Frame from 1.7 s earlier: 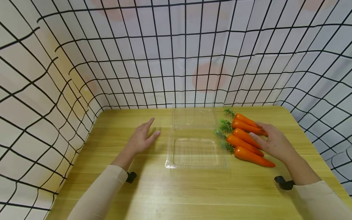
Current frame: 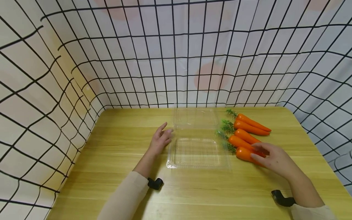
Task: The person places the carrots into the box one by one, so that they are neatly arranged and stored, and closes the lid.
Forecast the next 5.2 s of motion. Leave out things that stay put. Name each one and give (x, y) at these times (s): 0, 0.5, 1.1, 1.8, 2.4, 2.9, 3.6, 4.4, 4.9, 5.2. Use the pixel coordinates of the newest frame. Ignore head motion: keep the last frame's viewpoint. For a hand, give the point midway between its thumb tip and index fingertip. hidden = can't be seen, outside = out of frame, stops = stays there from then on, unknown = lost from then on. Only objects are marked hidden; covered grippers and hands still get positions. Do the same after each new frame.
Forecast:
orange carrot with green top: (249, 155) (251, 156) (253, 158) (251, 148) (235, 149) (219, 149) (205, 151) (197, 155) (196, 160) (197, 160)
left hand: (171, 126) (173, 128) (176, 130) stops
right hand: (251, 150) (250, 155) (254, 158) (253, 149) (238, 149) (223, 150) (208, 151) (201, 154) (199, 159) (199, 159)

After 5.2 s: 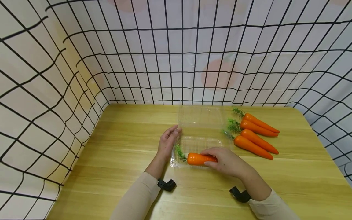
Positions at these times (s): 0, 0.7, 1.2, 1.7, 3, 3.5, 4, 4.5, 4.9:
right hand: (204, 159) (205, 158) (222, 148) (243, 142) (250, 146) (251, 148) (255, 144) (258, 140) (252, 142)

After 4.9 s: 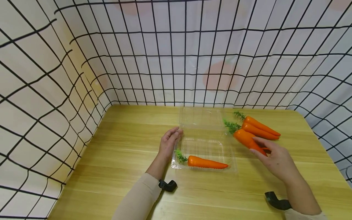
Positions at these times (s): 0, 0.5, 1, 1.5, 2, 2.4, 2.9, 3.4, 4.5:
orange carrot with green top: (248, 141) (237, 142) (226, 143) (216, 145) (208, 148) (204, 150) stops
right hand: (253, 143) (242, 144) (231, 144) (221, 146) (213, 149) (209, 151) (207, 153) stops

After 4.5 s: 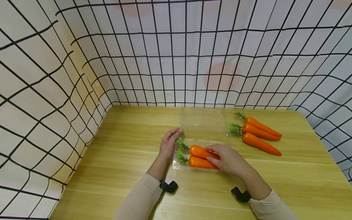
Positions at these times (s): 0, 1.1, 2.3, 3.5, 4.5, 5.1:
orange carrot with green top: (259, 143) (259, 143) (256, 142) (255, 136) (245, 135) (238, 136)
right hand: (208, 154) (231, 142) (262, 140) (259, 140) (250, 138) (243, 140)

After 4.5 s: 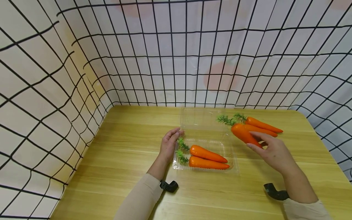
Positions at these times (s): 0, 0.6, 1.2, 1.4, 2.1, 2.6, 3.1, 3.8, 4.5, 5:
orange carrot with green top: (245, 135) (238, 136) (231, 139) (228, 141) (216, 147) (208, 148) (206, 148) (205, 144) stops
right hand: (250, 138) (244, 140) (236, 142) (233, 144) (221, 149) (214, 149) (212, 149) (211, 144) stops

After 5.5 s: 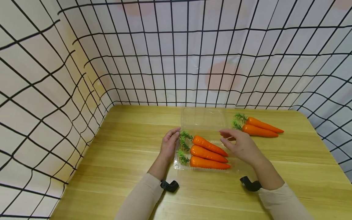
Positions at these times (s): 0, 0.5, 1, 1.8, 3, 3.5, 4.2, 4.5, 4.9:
orange carrot with green top: (257, 131) (257, 131) (257, 131) (254, 130) (249, 133) (249, 130) (245, 129) (241, 130) (238, 132)
right hand: (222, 136) (237, 129) (250, 125) (260, 127) (253, 133) (252, 131) (249, 131) (246, 131) (244, 134)

